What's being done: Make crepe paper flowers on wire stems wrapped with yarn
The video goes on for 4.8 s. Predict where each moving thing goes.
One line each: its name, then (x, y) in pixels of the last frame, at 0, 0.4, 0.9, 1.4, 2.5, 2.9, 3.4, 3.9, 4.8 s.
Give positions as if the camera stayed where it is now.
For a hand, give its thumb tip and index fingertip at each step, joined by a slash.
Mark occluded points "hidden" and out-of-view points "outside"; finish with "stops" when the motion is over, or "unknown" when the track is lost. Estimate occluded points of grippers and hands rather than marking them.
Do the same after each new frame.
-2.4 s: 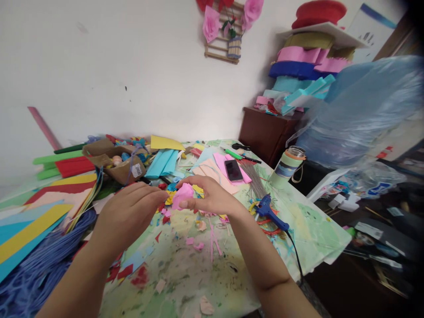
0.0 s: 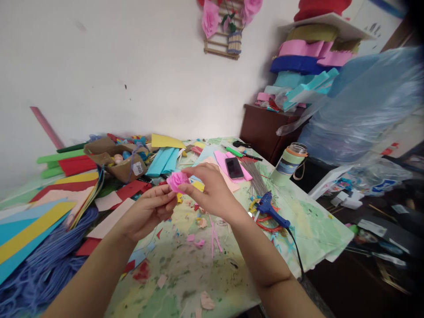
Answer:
pink crepe paper flower on wire stem: (178, 182) (181, 181) (183, 184) (185, 183) (182, 185) (182, 184) (184, 185) stops
left hand: (177, 192)/(172, 201) (180, 191)/(179, 198) (181, 192)/(178, 200) (176, 192)/(178, 197) (169, 191)/(174, 193) (171, 189)/(173, 181) (168, 191)/(178, 177) (170, 190)/(175, 181) (172, 191)/(177, 181)
right hand: (177, 186)/(179, 173) (178, 183)/(181, 170) (183, 177)/(183, 174) (188, 173)/(187, 175) (181, 182)/(181, 177) (183, 178)/(184, 176) (186, 174)/(183, 178) (186, 177)/(183, 179) (189, 176)/(185, 176)

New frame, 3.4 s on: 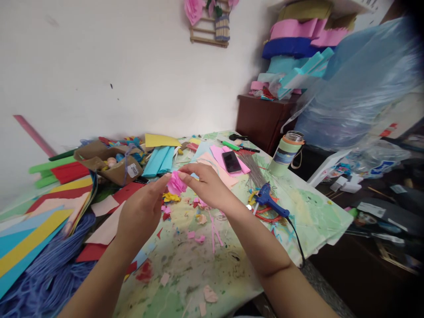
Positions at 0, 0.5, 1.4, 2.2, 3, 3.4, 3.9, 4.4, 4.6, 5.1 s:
pink crepe paper flower on wire stem: (176, 184) (176, 183) (178, 184) (177, 187) (177, 185) (177, 185) (178, 185) (182, 194) stops
left hand: (161, 191)/(170, 176) (163, 190)/(168, 180) (165, 191)/(169, 180) (161, 194)/(174, 179) (164, 192)/(171, 179) (165, 192)/(172, 180) (163, 193)/(171, 184) (166, 198)/(179, 191) (169, 197)/(181, 192) (167, 197)/(181, 194)
right hand: (177, 172)/(175, 177) (177, 175)/(175, 177) (181, 174)/(177, 175) (176, 177)/(173, 180) (176, 180)/(175, 178) (176, 183)/(176, 181) (180, 185)/(172, 176) (184, 192)/(184, 192) (185, 192)/(182, 193) (191, 194)/(185, 202)

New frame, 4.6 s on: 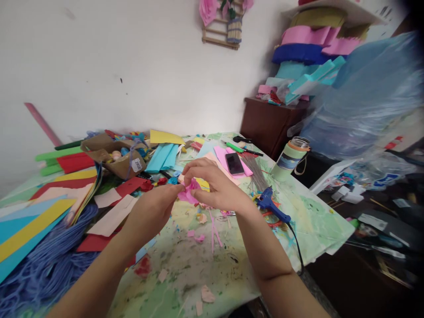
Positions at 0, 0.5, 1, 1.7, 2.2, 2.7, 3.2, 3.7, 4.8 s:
left hand: (174, 194)/(185, 190) (172, 194)/(186, 191) (176, 193)/(186, 185) (175, 194)/(185, 194) (175, 192)/(184, 189) (179, 194)/(185, 192) (178, 191)/(178, 181) (177, 196)/(181, 181) (174, 195)/(179, 191)
right hand: (191, 190)/(188, 191) (196, 193)/(190, 200) (196, 186)/(191, 191) (198, 188)/(194, 193) (198, 185)/(193, 189) (197, 183)/(194, 187) (191, 181)/(188, 190) (180, 182)/(184, 189) (180, 193)/(182, 193)

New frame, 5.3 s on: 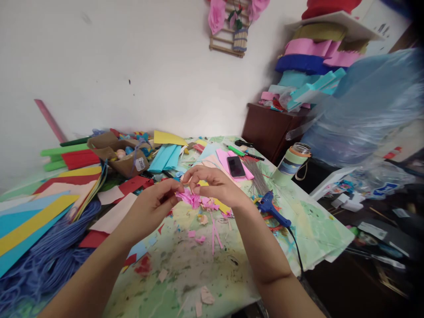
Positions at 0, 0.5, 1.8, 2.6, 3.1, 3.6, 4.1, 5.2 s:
pink crepe paper flower on wire stem: (191, 197) (191, 194) (187, 185) (189, 185) (178, 177) (177, 180) (179, 180) (210, 224)
left hand: (180, 195)/(181, 196) (183, 194)/(181, 194) (178, 187)/(178, 176) (178, 187)/(178, 178) (174, 180)/(165, 172) (177, 184)/(179, 175) (181, 187)/(183, 182) unknown
right hand: (192, 191)/(194, 193) (190, 186)/(188, 185) (189, 184)/(192, 184) (195, 171)/(200, 172) (205, 162)/(210, 165) (178, 190)/(187, 163) (177, 187)/(186, 159) unknown

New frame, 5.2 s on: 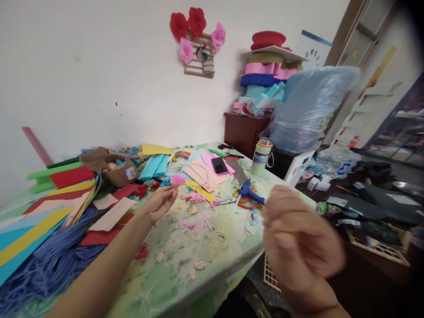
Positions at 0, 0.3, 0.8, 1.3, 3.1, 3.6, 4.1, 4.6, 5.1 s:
pink crepe paper flower on wire stem: (193, 196) (201, 204) (205, 236) (186, 217) hidden hidden hidden (147, 190) (151, 194)
blue hot glue gun: (250, 192) (250, 192) (250, 192) (250, 192) (247, 190) (273, 186) (279, 193) stops
scissors with red and yellow handles: (238, 199) (238, 199) (238, 199) (238, 199) (238, 199) (238, 199) (235, 197) (236, 197) (244, 187)

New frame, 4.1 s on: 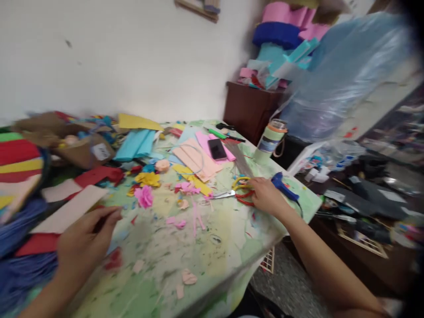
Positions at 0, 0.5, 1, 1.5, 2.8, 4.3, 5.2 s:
pink crepe paper flower on wire stem: hidden (115, 182) (125, 186) hidden (131, 190) (142, 195) (144, 196)
scissors with red and yellow handles: (235, 192) (237, 192) (250, 183) (210, 203) (162, 225) (164, 221) (164, 221)
right hand: (254, 193)/(246, 184) (247, 192)/(244, 185) (264, 184)/(257, 175) (199, 212)/(202, 195) (149, 234)/(160, 223) (151, 231)/(157, 217) (152, 233)/(156, 216)

